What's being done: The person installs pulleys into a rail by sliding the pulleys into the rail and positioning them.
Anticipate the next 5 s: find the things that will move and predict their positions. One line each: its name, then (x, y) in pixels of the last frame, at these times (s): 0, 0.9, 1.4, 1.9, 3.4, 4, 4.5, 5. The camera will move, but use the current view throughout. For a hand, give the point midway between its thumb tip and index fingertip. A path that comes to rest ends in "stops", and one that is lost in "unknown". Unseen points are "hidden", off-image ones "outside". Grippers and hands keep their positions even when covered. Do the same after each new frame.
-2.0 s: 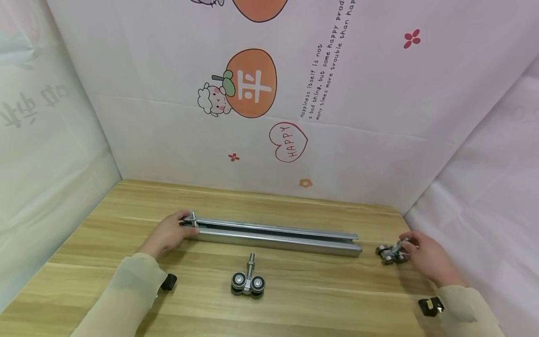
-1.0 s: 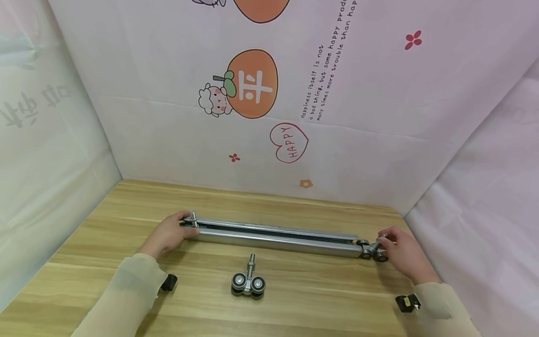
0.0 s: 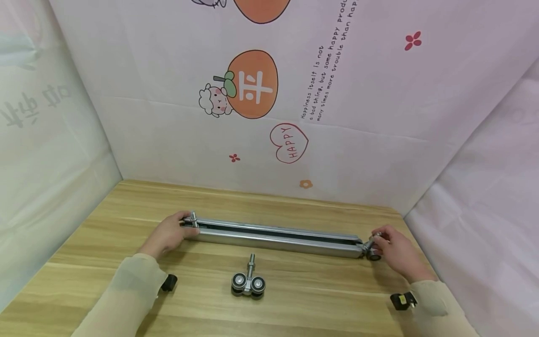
metal four-wheel pulley with bolt: (368, 249) (357, 242) (350, 239) (321, 235) (268, 229) stops
right hand: (378, 236) (364, 232) (357, 231) (327, 229) (271, 225) (277, 240) (264, 254) (262, 253)

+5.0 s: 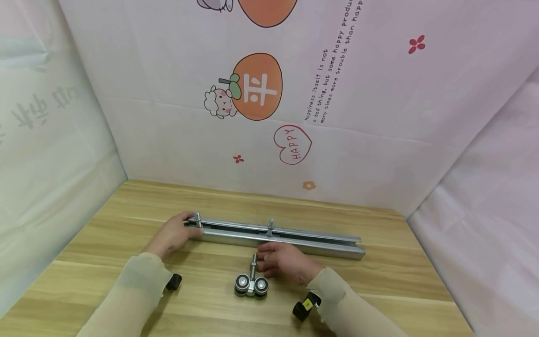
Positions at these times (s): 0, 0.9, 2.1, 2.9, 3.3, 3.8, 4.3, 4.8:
metal four-wheel pulley with bolt: (252, 282) (252, 283) (250, 294) (276, 293) (305, 285) (346, 276) (377, 269) (408, 261)
right hand: (266, 253) (261, 259) (252, 278) (282, 283) (313, 275) (356, 267) (388, 259) (420, 251)

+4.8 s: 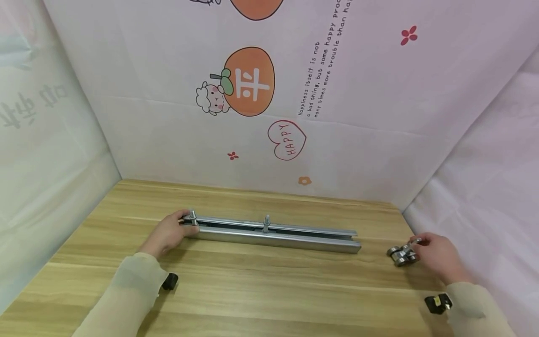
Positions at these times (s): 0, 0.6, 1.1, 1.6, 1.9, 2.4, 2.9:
metal four-wheel pulley with bolt: (403, 254) (390, 248) (369, 245) (365, 243) (360, 240) (346, 234) (338, 232)
right hand: (416, 244) (401, 237) (380, 234) (372, 233) (365, 232) (353, 231) (344, 230)

